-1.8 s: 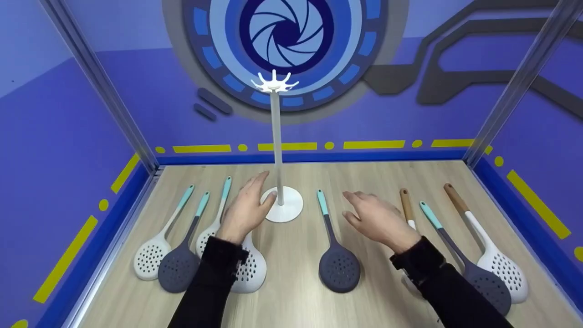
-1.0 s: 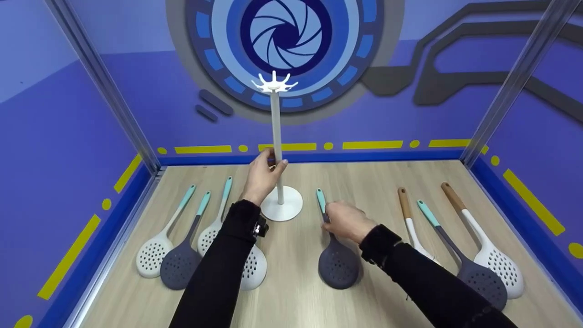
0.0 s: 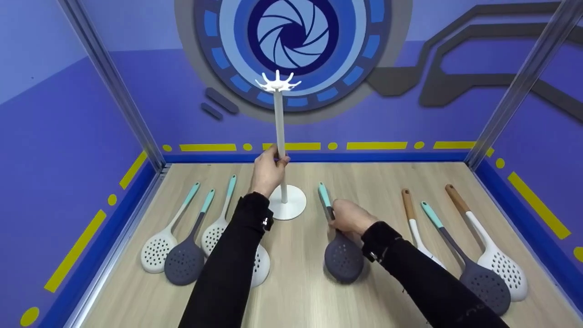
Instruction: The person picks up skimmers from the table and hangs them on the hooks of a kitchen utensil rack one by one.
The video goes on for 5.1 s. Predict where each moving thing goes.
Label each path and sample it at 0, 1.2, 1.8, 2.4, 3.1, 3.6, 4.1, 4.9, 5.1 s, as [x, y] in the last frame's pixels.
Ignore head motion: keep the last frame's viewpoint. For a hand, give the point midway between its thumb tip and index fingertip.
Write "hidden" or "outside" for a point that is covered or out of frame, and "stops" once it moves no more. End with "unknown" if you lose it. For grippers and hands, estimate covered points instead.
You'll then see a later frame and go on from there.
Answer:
dark gray skimmer with teal handle: [338, 235] [342, 185] [339, 170] [337, 153] [337, 134] [335, 125] [335, 122] [333, 126] [332, 127]
right hand: [335, 224] [335, 183] [335, 164] [335, 148] [335, 131] [333, 122] [333, 120] [329, 124] [328, 126]

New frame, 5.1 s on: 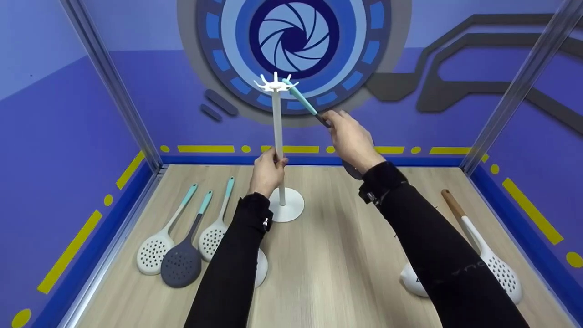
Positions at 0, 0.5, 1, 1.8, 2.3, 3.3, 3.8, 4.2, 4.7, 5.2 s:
dark gray skimmer with teal handle: [332, 129] [326, 138] [318, 139] [301, 139] [297, 138] stops
left hand: [289, 162] [290, 162] [291, 163] [292, 163] [291, 162] [290, 174] stops
right hand: [327, 129] [323, 137] [318, 140] [303, 142] [299, 143] [298, 145] [298, 145] [301, 150] [313, 157] [332, 166]

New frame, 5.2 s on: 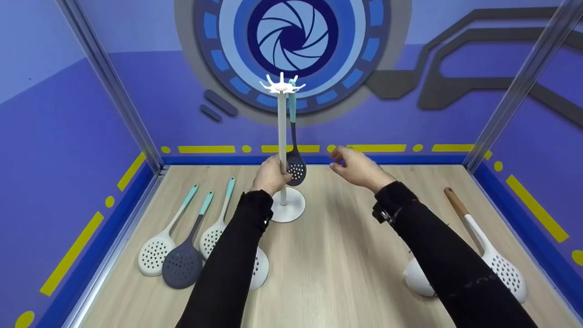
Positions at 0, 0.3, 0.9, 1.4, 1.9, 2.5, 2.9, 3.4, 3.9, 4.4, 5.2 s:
white ladle with wooden handle: [416, 271] [416, 271] [416, 271] [416, 271] [416, 271] [416, 271] [411, 240] stops
right hand: [332, 166] [342, 170] [359, 182] [378, 190] [395, 197] [404, 209] [410, 218] [414, 232] stops

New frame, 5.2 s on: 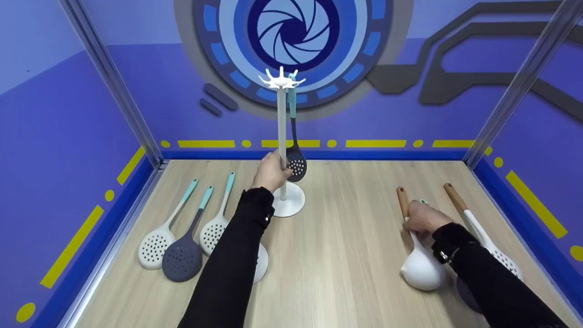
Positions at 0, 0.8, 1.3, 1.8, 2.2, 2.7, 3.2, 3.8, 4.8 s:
white ladle with wooden handle: [414, 238] [411, 227] [409, 219] [408, 209] [406, 201] [402, 192] [399, 184] [394, 177] [378, 167]
right hand: [412, 227] [404, 215] [399, 204] [395, 196] [392, 189] [390, 178] [390, 173] [388, 170] [374, 161]

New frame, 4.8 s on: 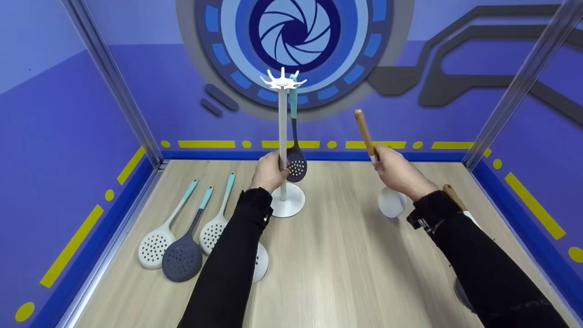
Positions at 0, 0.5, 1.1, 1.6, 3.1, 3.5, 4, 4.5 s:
white ladle with wooden handle: [378, 168] [372, 161] [366, 157] [361, 151] [345, 134] [342, 132] [340, 131] [336, 131]
right hand: [374, 161] [367, 156] [362, 151] [357, 146] [341, 129] [336, 127] [333, 126] [330, 126]

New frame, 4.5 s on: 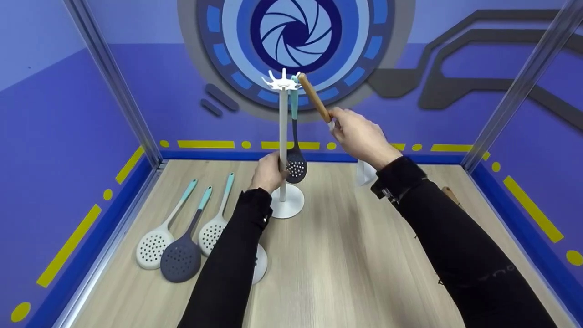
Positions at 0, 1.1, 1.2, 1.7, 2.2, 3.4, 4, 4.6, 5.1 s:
white ladle with wooden handle: [336, 132] [332, 137] [332, 137] [326, 139] [321, 140] [312, 140] [309, 138] [305, 139] [304, 138]
right hand: [330, 128] [326, 133] [325, 133] [321, 136] [317, 136] [310, 138] [308, 137] stops

